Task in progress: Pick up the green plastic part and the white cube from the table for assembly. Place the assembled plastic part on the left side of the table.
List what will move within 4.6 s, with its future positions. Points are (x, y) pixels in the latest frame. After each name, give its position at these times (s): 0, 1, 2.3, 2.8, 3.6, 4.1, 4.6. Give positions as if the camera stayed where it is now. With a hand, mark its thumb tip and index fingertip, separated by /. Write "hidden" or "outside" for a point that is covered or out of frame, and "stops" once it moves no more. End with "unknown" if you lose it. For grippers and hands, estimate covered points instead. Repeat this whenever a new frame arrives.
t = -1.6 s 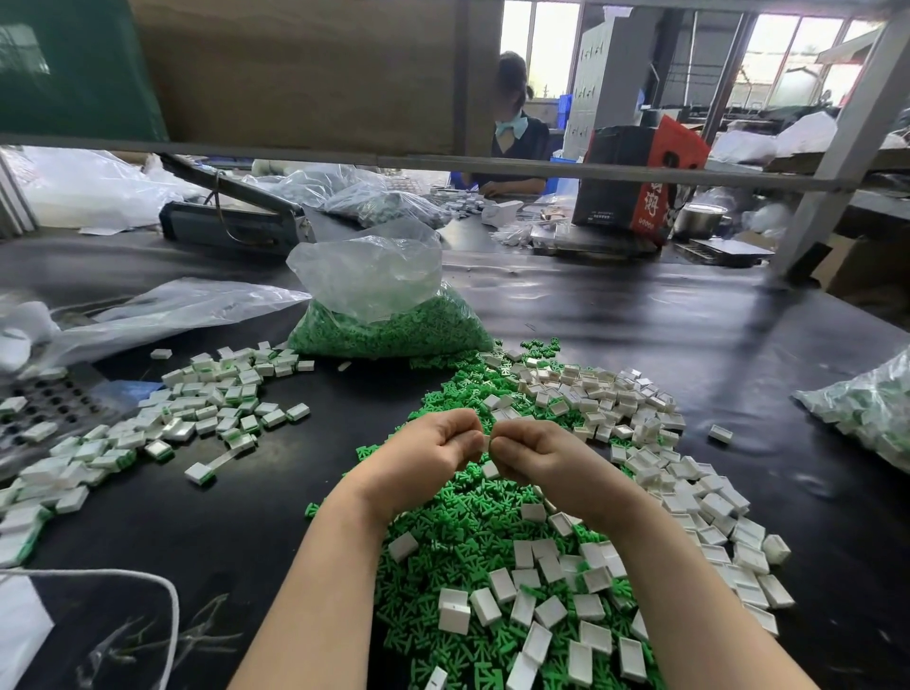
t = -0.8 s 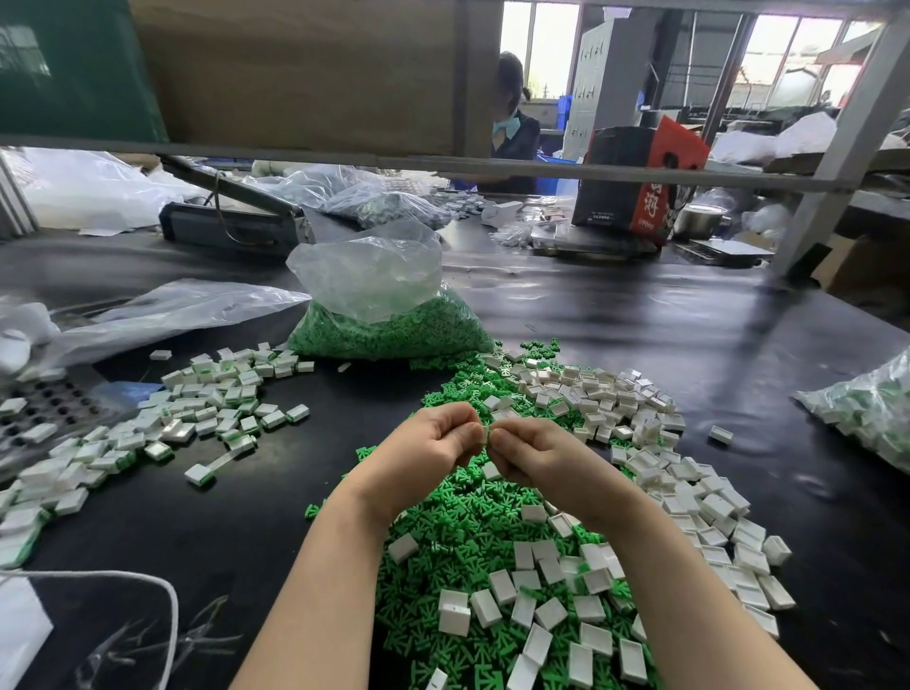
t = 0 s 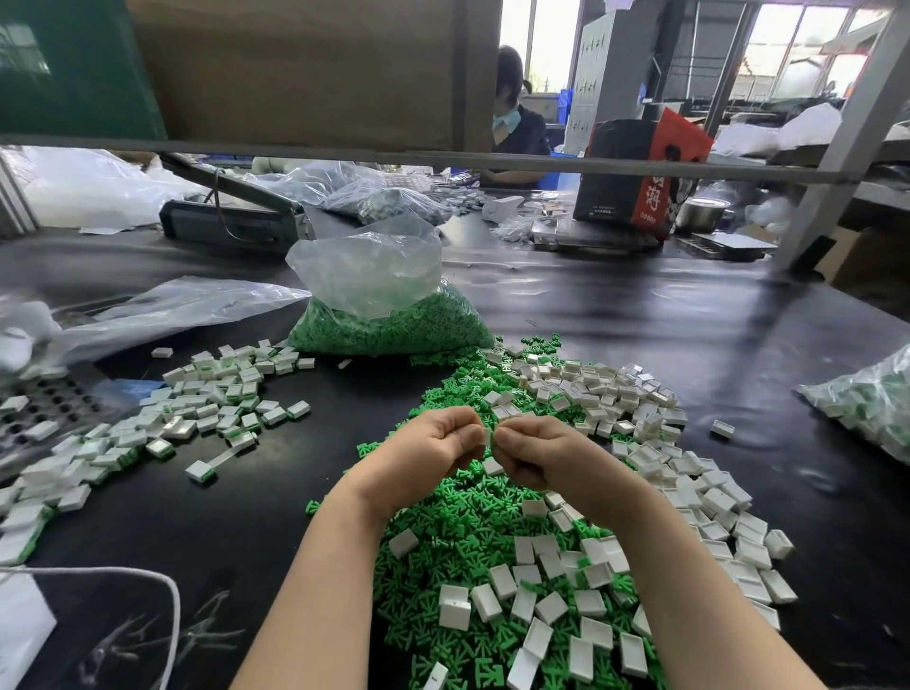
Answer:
left hand: (484, 430)/(482, 452) (476, 425)/(478, 449) (461, 392)/(464, 440) (477, 412)/(477, 427) (480, 407)/(480, 390) (457, 387)/(481, 393) (478, 381)/(479, 392)
right hand: (491, 437)/(512, 466) (491, 426)/(493, 465) (603, 437)/(613, 416) (567, 403)/(573, 400) (506, 449)/(508, 443) (498, 400)/(499, 394) (497, 403)/(494, 386)

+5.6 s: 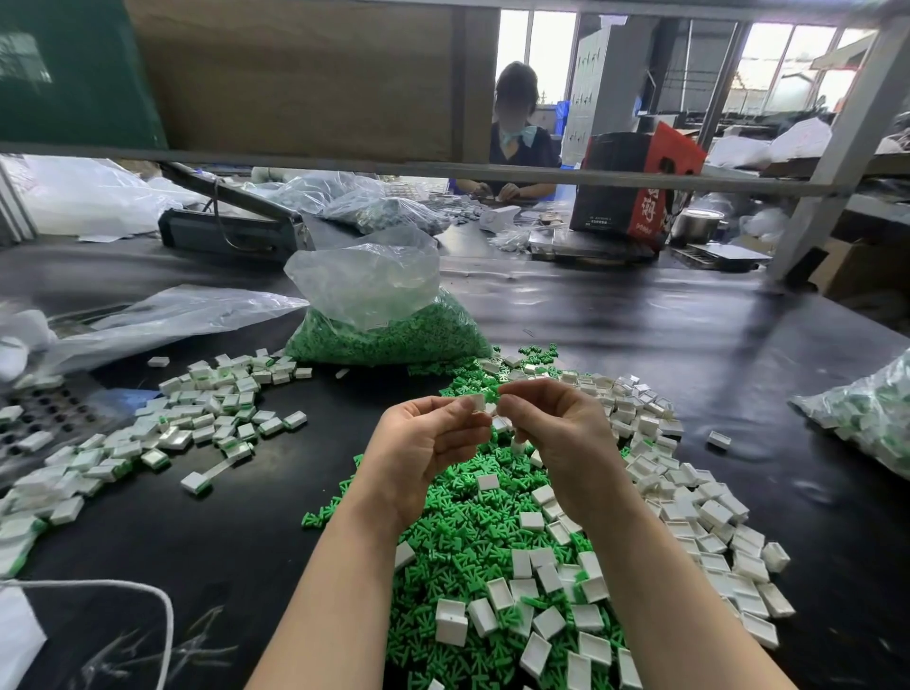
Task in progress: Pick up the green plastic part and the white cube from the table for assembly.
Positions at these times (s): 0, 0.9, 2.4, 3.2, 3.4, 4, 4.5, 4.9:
left hand: (474, 401)/(482, 405) (488, 446)/(482, 472) (492, 437)/(483, 465) (487, 428)/(475, 455) (484, 427)/(475, 453) (474, 413)/(470, 450) (476, 419)/(465, 459) (477, 420)/(469, 456)
right hand: (498, 403)/(497, 395) (492, 447)/(506, 471) (491, 453)/(508, 476) (492, 440)/(505, 470) (496, 422)/(500, 464) (488, 428)/(486, 447) (483, 432)/(482, 461) (485, 430)/(485, 465)

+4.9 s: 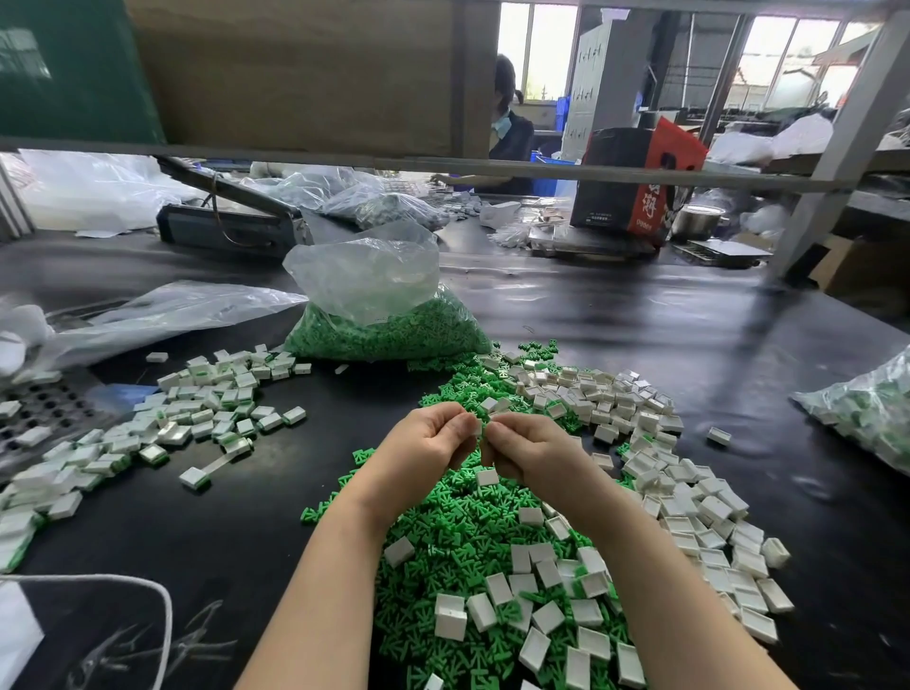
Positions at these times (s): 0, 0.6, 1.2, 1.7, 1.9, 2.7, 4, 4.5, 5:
small white plastic cube: hidden hidden hidden hidden hidden (500, 420) hidden (493, 434) (490, 435)
left hand: (476, 416)/(468, 452) (476, 424)/(468, 453) (468, 416)/(464, 447) (469, 416)/(461, 445) (474, 420)/(466, 449) (496, 422)/(489, 447) (482, 418)/(475, 447) (491, 425)/(486, 451) (491, 426)/(496, 450)
right hand: (484, 426)/(484, 460) (479, 438)/(490, 472) (478, 421)/(484, 458) (479, 425)/(486, 459) (483, 425)/(489, 462) (500, 431)/(504, 464) (492, 419)/(489, 461) (494, 433)/(515, 462) (492, 432)/(504, 466)

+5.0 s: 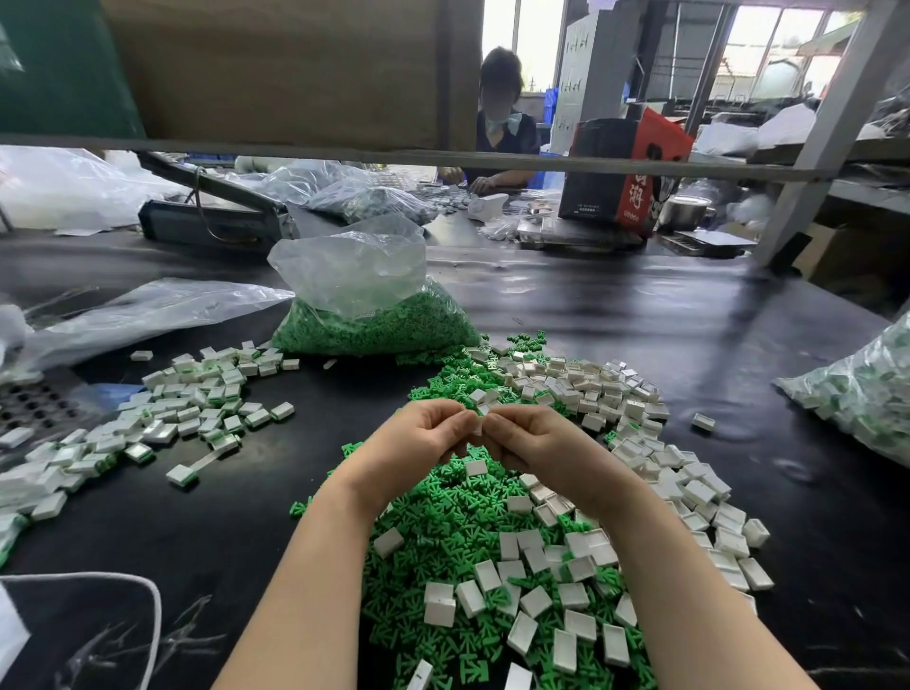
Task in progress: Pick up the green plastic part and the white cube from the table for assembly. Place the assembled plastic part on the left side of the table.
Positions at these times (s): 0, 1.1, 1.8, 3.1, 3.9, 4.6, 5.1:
small white plastic cube: (478, 425) (481, 407) hidden hidden hidden hidden hidden
small white plastic cube: hidden hidden hidden hidden (481, 407) (457, 384) (461, 390)
left hand: (479, 417)/(484, 440) (485, 408)/(489, 411) (491, 414)/(481, 424) (279, 387)/(305, 369) (492, 415)/(495, 395) (468, 389)/(469, 375) (462, 396)/(459, 389)
right hand: (479, 423)/(491, 456) (484, 393)/(462, 426) (474, 407)/(449, 421) (510, 439)/(504, 421) (486, 407)/(490, 396) (497, 447)/(504, 436) (499, 404)/(502, 405)

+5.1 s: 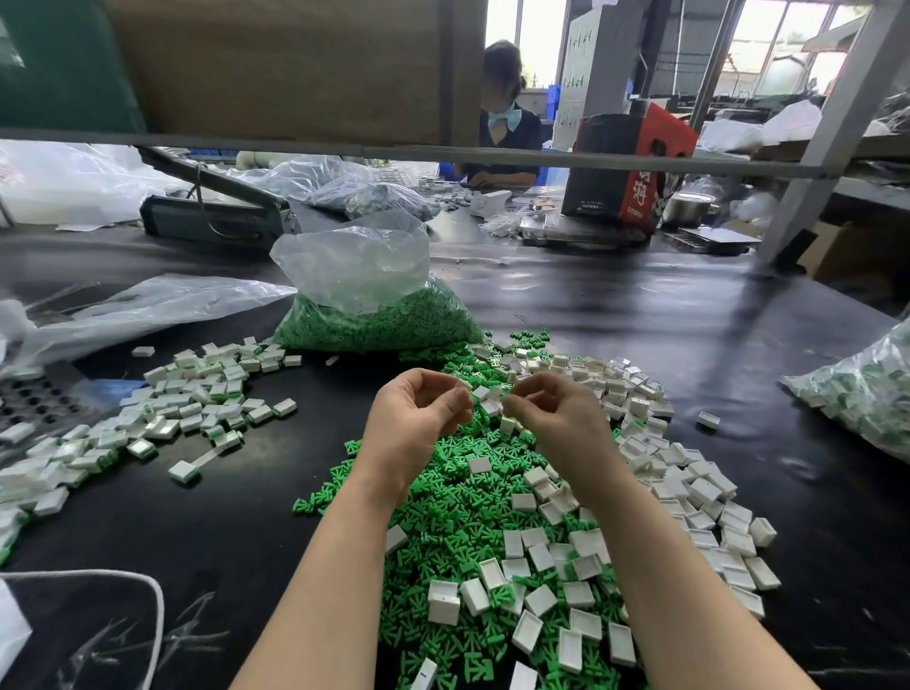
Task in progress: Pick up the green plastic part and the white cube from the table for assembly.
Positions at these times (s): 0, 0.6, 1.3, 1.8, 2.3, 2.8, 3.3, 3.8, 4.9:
small white plastic cube: (465, 387) (472, 387) (479, 390) (476, 401) (476, 403) hidden hidden hidden hidden
small green plastic part: hidden hidden hidden (483, 397) (480, 404) (485, 425) (480, 423) hidden (482, 418)
left hand: (466, 393)/(463, 386) (478, 389)/(473, 385) (483, 393)/(477, 390) (475, 398)/(476, 394) (473, 399)/(472, 424) (484, 426)/(473, 445) (477, 420)/(470, 444) stops
right hand: (503, 401)/(506, 402) (500, 390)/(488, 376) (493, 381)/(493, 383) (487, 402)/(484, 421) (482, 399)/(489, 427) (486, 429)/(497, 447) (479, 425)/(492, 446) (482, 424)/(490, 455) (484, 409)/(487, 451)

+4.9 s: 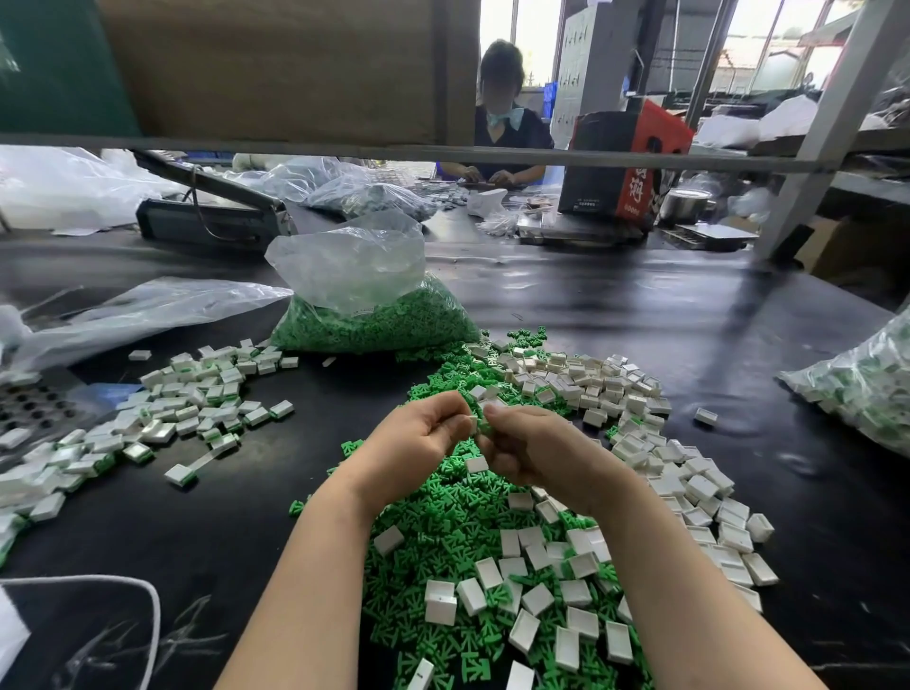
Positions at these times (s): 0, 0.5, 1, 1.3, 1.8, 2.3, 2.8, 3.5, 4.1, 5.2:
right hand: (480, 408)/(483, 450) (481, 420)/(473, 434) (470, 421)/(480, 445) (476, 419)/(479, 452) (479, 418)/(483, 448) (477, 426)/(492, 453) (475, 434)/(492, 460) (472, 428)/(486, 458) (476, 423)/(494, 452) (469, 427)/(482, 456)

